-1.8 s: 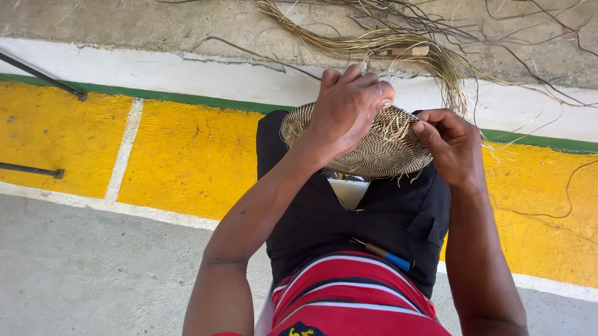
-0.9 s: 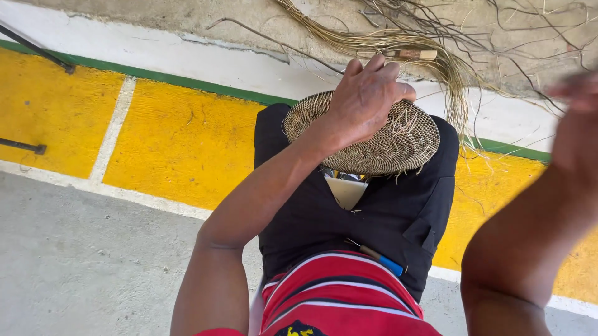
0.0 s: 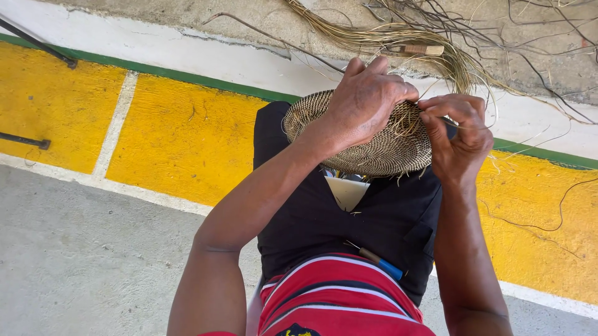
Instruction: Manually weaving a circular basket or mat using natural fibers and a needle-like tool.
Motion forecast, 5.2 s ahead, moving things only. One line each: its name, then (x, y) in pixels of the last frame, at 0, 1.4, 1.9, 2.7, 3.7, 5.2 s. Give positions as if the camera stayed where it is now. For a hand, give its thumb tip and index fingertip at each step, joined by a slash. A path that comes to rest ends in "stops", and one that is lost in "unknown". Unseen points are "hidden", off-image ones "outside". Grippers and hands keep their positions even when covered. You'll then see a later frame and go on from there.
thin pale weaving strand: (432, 91) (445, 146) (444, 113) hidden (420, 91) (408, 172)
left hand: (398, 103)/(413, 100) (395, 130)/(411, 116) (397, 118)/(399, 110) (391, 116)/(398, 110) (396, 109)/(403, 100) (388, 134)/(406, 120)
right hand: (419, 111)/(430, 114) (414, 125)/(407, 118) (417, 106)/(414, 101) unknown

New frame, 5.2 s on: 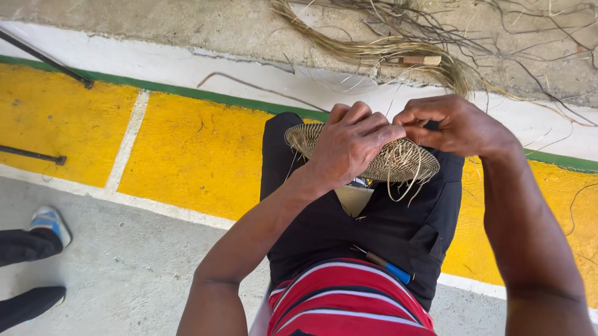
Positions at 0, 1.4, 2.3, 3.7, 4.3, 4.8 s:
thin pale weaving strand: (407, 182) (417, 103) (424, 107) (402, 178) (414, 128) (391, 98)
left hand: (386, 145)/(403, 131) (378, 127)/(389, 122) (381, 129)/(393, 118) (385, 149)/(382, 138) (383, 139)/(383, 128) (382, 137)/(385, 129)
right hand: (404, 134)/(398, 124) (590, 26)/(548, 52) (394, 135)/(402, 134) (396, 146)/(386, 136) (403, 92)/(400, 97) (382, 14)/(381, 20)

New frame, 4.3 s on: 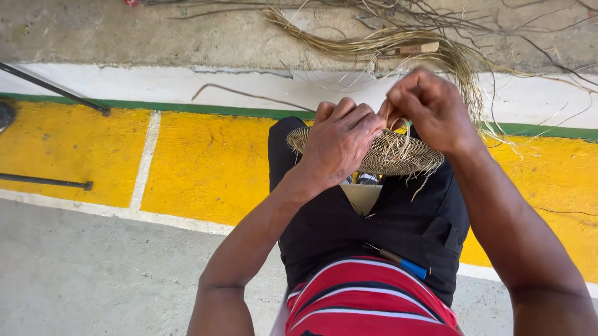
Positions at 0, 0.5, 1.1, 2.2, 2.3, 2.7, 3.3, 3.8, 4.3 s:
round woven fiber mat: (367, 151) (370, 149) (370, 166) (363, 170) (362, 171) (361, 172) (362, 171) (368, 173) (371, 162)
thin pale weaving strand: (402, 123) (381, 92) (395, 110) stops
left hand: (380, 134)/(379, 123) (380, 132)/(381, 124) (358, 163)/(351, 153) (357, 175)/(340, 167) (357, 177)/(340, 168) (361, 178)/(345, 163) (365, 179)/(349, 159) (359, 189)/(354, 178) (375, 155)/(372, 146)
right hand: (397, 84)/(394, 90) (369, 7)/(369, 13) (396, 173)/(396, 157) (396, 190)/(392, 173) (394, 187)/(389, 171) (394, 188)/(385, 175) (389, 181)/(381, 171) (403, 196)/(416, 169) (413, 165)/(421, 156)

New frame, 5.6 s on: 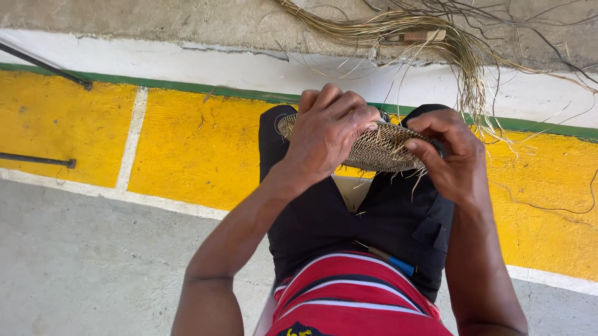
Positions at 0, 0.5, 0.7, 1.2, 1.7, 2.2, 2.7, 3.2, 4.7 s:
round woven fiber mat: (364, 145) (363, 147) (360, 145) (360, 139) (355, 134) (353, 134) (352, 135) (355, 136) (364, 136)
thin pale weaving strand: (400, 91) (400, 91) (400, 91) (399, 82) (407, 104) (414, 90) (420, 86) (432, 91) (419, 116)
left hand: (371, 129)/(379, 116) (369, 124)/(372, 115) (375, 125)/(377, 114) (391, 115)/(385, 111) (381, 104)/(403, 96) (378, 105)/(402, 100) (377, 105)/(402, 100) (381, 104)/(403, 99) (390, 117)/(394, 107)
right hand: (405, 140)/(414, 127) (406, 138)/(405, 124) (406, 136)/(412, 124) (420, 77)/(417, 81) (507, 140)/(511, 128) (413, 118)/(423, 115) (401, 114)/(409, 113) (396, 114)/(405, 113) (406, 95)/(404, 92)

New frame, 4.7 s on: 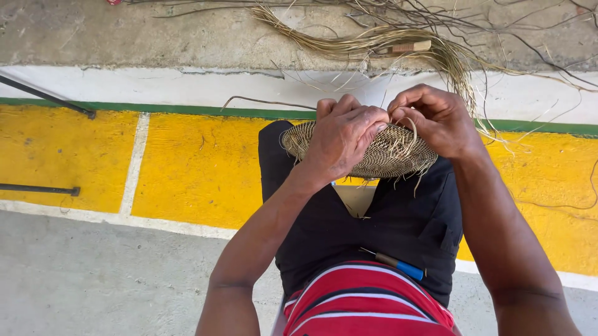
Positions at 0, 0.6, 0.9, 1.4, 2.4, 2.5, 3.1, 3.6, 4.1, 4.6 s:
thin pale weaving strand: (411, 129) (389, 91) (392, 105) (412, 90) (413, 108) (413, 108) (400, 171) (408, 118) (382, 98) (423, 84)
left hand: (384, 131)/(387, 122) (379, 123)/(383, 120) (370, 120)/(386, 110) (364, 123)/(386, 112) (366, 123)/(386, 110) (367, 124)/(386, 110) (376, 143)/(378, 135) (377, 129)/(381, 123) (374, 128)/(381, 122) (369, 127)/(387, 115)
right hand: (397, 110)/(396, 107) outside/(400, 16) (470, 105)/(477, 89) (393, 129)/(401, 124) (385, 127)/(391, 124) (385, 131)/(389, 123) (389, 136)/(383, 128) (392, 113)/(390, 112) outside/(375, 11) (449, 106)/(448, 97)

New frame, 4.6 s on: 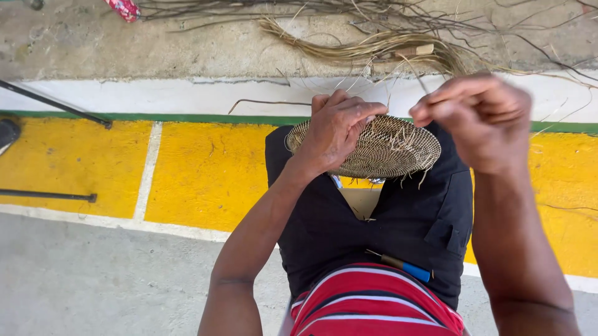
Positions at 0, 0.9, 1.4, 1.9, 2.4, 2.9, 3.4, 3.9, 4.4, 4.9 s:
round woven fiber mat: (364, 147) (353, 149) (354, 149) (354, 148) (354, 149) (354, 149) (353, 149) (355, 156) (356, 158) (357, 151)
thin pale weaving strand: (416, 77) (408, 104) (409, 106) (406, 94) (403, 99) (398, 93) (399, 95) (401, 105) (400, 173) (392, 128)
left hand: (369, 124)/(386, 112) (366, 124)/(382, 111) (367, 125)/(382, 111) (374, 123)/(371, 116) (370, 123)/(370, 116) (371, 123)/(370, 118) (372, 123)/(370, 116) (368, 131)/(369, 124) (369, 150)/(365, 143) (370, 130)/(372, 122)
right hand: (443, 99)/(442, 90) (382, 136)/(388, 128) (384, 129)/(386, 121) (381, 129)/(388, 122) (385, 130)/(390, 123) (381, 131)/(385, 123) (383, 131)/(385, 124) (386, 140)/(386, 130) (380, 147)/(375, 142) (384, 110)/(376, 106)

